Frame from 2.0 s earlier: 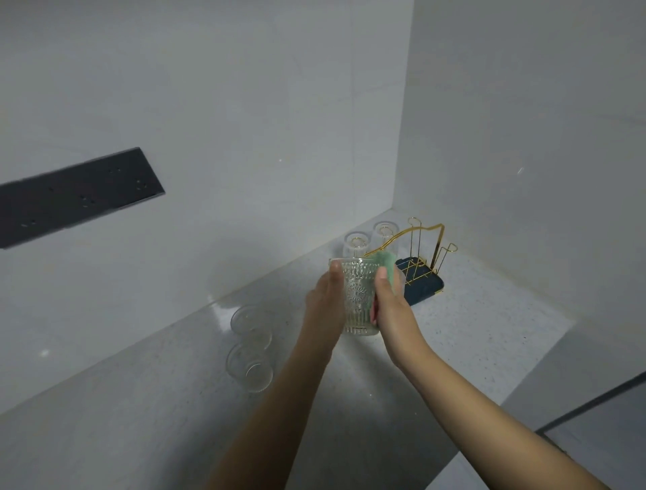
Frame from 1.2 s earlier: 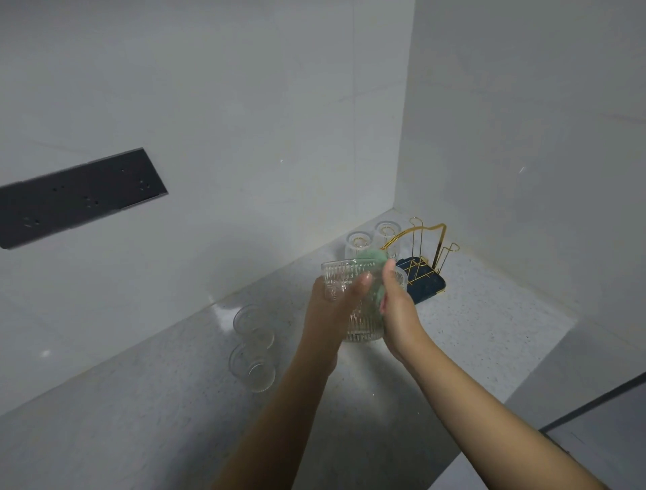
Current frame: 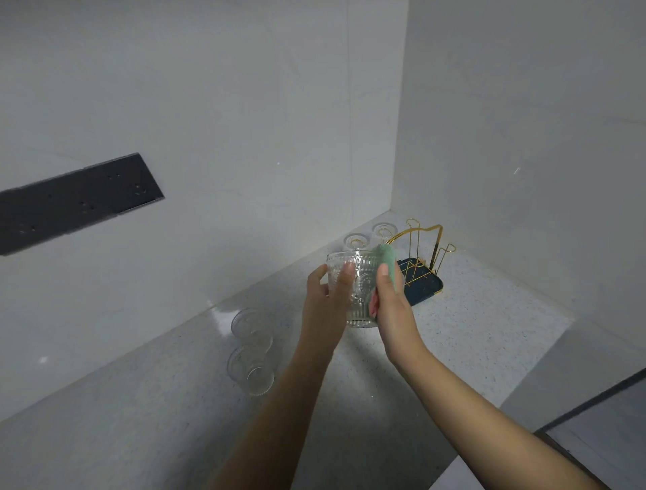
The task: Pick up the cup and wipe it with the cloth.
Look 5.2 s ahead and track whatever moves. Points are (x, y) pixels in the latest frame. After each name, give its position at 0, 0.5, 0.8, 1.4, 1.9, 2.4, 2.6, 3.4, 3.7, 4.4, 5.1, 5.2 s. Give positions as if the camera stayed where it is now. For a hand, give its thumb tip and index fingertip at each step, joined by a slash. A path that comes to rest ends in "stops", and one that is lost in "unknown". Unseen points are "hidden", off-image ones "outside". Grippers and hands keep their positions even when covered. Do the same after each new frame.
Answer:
ribbed clear glass cup: (353, 289) (348, 291) (361, 317) (356, 334) (366, 316) (369, 314) (364, 325) (366, 312) (364, 311) (367, 312) (371, 302) (371, 300)
green and pink cloth: (386, 268) (376, 271) (369, 268) (369, 330) (377, 319) (381, 316) (366, 327) (381, 317) (364, 316) (370, 317) (374, 303) (385, 307)
left hand: (355, 260)/(353, 264) (347, 266)/(346, 268) (357, 285)/(381, 289) (371, 298)/(396, 335) (366, 315)/(347, 291) (361, 304)/(352, 295) (351, 287)/(376, 320) (357, 296)/(352, 289) (352, 282)/(371, 302) (350, 277)/(367, 308) (351, 276)/(369, 296) (358, 289)/(356, 290)
right hand: (382, 260)/(365, 258) (369, 268)/(367, 248) (386, 244)/(370, 280) (374, 357)/(361, 353) (363, 296)/(342, 305) (362, 292)/(345, 307) (346, 342)/(361, 355) (359, 292)/(338, 312) (348, 308)/(349, 319) (351, 342)/(351, 351) (356, 303)/(361, 312) (366, 295)/(355, 308)

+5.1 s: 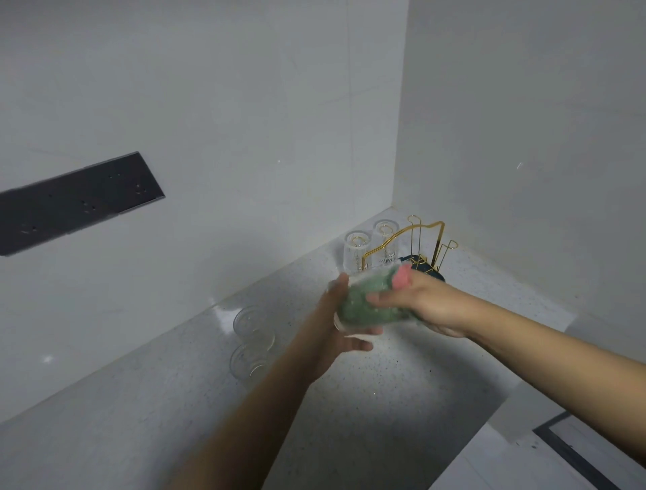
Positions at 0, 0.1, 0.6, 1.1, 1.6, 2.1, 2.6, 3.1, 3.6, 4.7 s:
ribbed clear glass cup: (372, 299) (373, 297) (362, 320) (351, 308) (345, 283) (341, 285) (370, 316) (374, 296) (379, 287) (452, 216)
green and pink cloth: (376, 300) (387, 304) (386, 318) (396, 284) (386, 276) (374, 273) (386, 275) (395, 271) (397, 272) (462, 216)
left hand: (352, 273)/(371, 293) (360, 287)/(358, 287) (350, 303)/(378, 324) (362, 293)/(374, 285) (355, 268)/(394, 268) (359, 276)/(382, 274) (382, 293)/(396, 297) (384, 295)/(380, 287) (376, 276)/(390, 283) (447, 228)/(425, 236)
right hand: (358, 300)/(363, 309) (367, 292)/(357, 305) (376, 342)/(364, 333) (395, 255)/(383, 255) (397, 249)/(378, 235) (386, 247)/(362, 237) (384, 238)/(366, 265) (407, 230)/(408, 271) (413, 232)/(413, 271) (479, 188)/(472, 210)

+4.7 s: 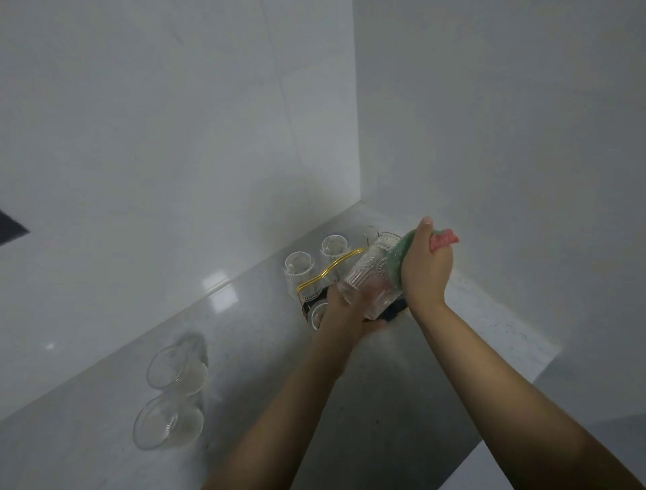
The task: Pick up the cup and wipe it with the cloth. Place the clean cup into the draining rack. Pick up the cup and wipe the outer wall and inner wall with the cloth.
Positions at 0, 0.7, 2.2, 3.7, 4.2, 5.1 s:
ribbed clear glass cup: (374, 275) (383, 224) (370, 245) (358, 254) stops
ribbed clear glass cup: (169, 422) (169, 422) hidden (184, 420) (180, 423) (165, 474)
green and pink cloth: (403, 257) (413, 217) (433, 242) (233, 412) (239, 420) (177, 472)
left hand: (380, 276)/(364, 273) (389, 220)/(360, 203) (386, 222)/(359, 218) (201, 416)/(165, 391) (188, 425)/(161, 392) (138, 447)/(194, 433)
right hand: (428, 216)/(414, 252) (439, 189)/(428, 214) (453, 219)/(442, 242) (241, 368)/(242, 376) (244, 375)/(250, 378) (138, 484)/(176, 400)

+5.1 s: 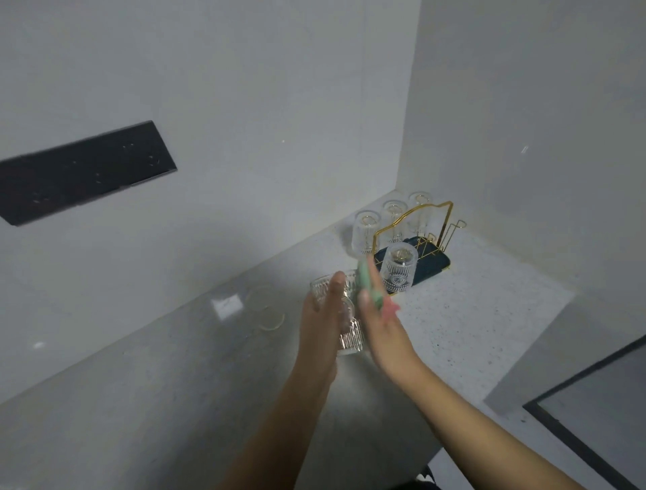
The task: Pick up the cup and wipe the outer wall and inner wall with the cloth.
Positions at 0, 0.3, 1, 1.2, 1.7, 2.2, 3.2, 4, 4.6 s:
ribbed clear glass cup: (338, 313) (324, 310) (354, 319) (348, 306) (345, 301) (337, 295) (359, 330) (370, 333) (360, 324)
green and pink cloth: (372, 288) (352, 296) (373, 306) (373, 319) (375, 303) (375, 285) (364, 274) (377, 336) (374, 327)
left hand: (349, 269)/(362, 283) (325, 260)/(349, 272) (367, 294)/(376, 290) (346, 268)/(337, 277) (352, 272)/(341, 270) (354, 274)/(338, 263) (365, 320)/(374, 311) (350, 300)/(386, 307) (346, 301)/(347, 297)
right hand: (360, 282)/(356, 254) (343, 296)/(344, 255) (384, 274)/(350, 281) (372, 292)/(373, 270) (374, 280)/(379, 249) (365, 277)/(371, 244) (380, 236)/(381, 239) (371, 348)/(339, 323) (357, 331)/(331, 318)

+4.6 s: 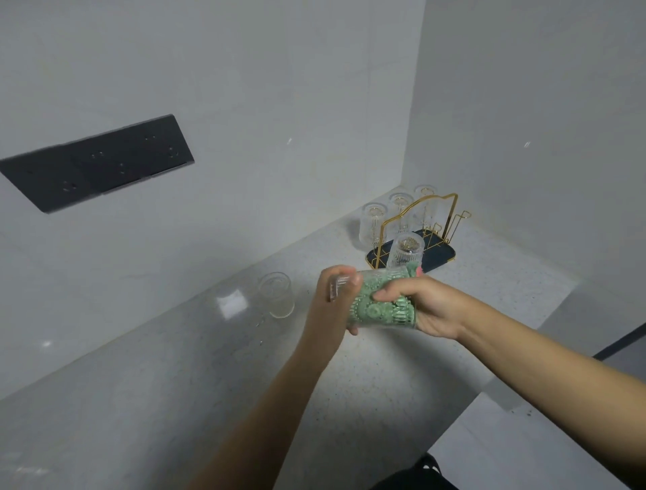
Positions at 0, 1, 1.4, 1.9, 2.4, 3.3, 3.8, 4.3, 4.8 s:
ribbed clear glass cup: (373, 298) (370, 306) (378, 302) (384, 302) (386, 305) (380, 315) (366, 318) (363, 279) (354, 275)
green and pink cloth: (387, 300) (382, 309) (388, 301) (394, 303) (396, 305) (388, 316) (408, 275) (398, 270) (392, 280)
left hand: (361, 276)/(360, 276) (364, 297)/(358, 285) (365, 291)/(376, 291) (374, 296)/(371, 286) (375, 298)/(371, 286) (364, 290)/(402, 313) (379, 294)/(393, 291) (382, 264)/(367, 252) (370, 252)/(345, 252)
right hand: (371, 302)/(345, 293) (368, 315)/(342, 307) (386, 326)/(363, 308) (386, 317)/(363, 305) (385, 319)/(362, 305) (389, 337)/(378, 330) (384, 272)/(384, 264) (414, 262)/(374, 253) (410, 257)/(365, 255)

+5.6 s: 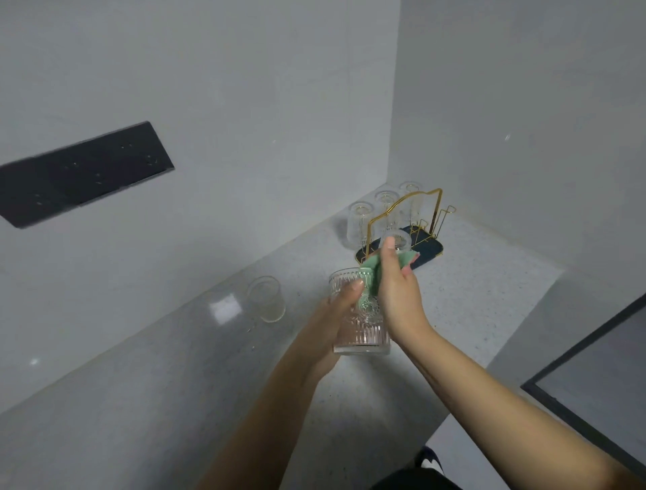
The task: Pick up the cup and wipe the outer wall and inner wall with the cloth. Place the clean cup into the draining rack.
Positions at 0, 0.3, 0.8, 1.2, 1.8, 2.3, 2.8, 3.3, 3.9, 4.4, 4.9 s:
ribbed clear glass cup: (358, 311) (359, 311) (357, 287) (356, 282) (359, 284) (365, 275) (394, 253) (434, 214) (444, 211) (439, 220) (435, 216)
green and pink cloth: (376, 276) (378, 283) (383, 266) (381, 261) (382, 262) (387, 259) (412, 248) (455, 229) (486, 225) (484, 231) (430, 245)
left hand: (367, 281)/(384, 280) (352, 274)/(386, 281) (342, 274)/(377, 287) (338, 272)/(371, 284) (372, 293)/(350, 277) (380, 291)/(356, 275) (404, 281)/(373, 261) (423, 224)/(396, 223) (447, 217)/(420, 204) (445, 223)/(413, 214) (391, 230)/(375, 228)
right hand: (387, 234)/(363, 265) (384, 234)/(382, 261) (395, 222)/(393, 258) (396, 220)/(393, 250) (400, 220)/(400, 253) (409, 214)/(405, 247) (431, 212)/(426, 239) (469, 205)/(456, 230) (496, 201)/(493, 218) (491, 204)/(486, 224) (437, 214)/(427, 229)

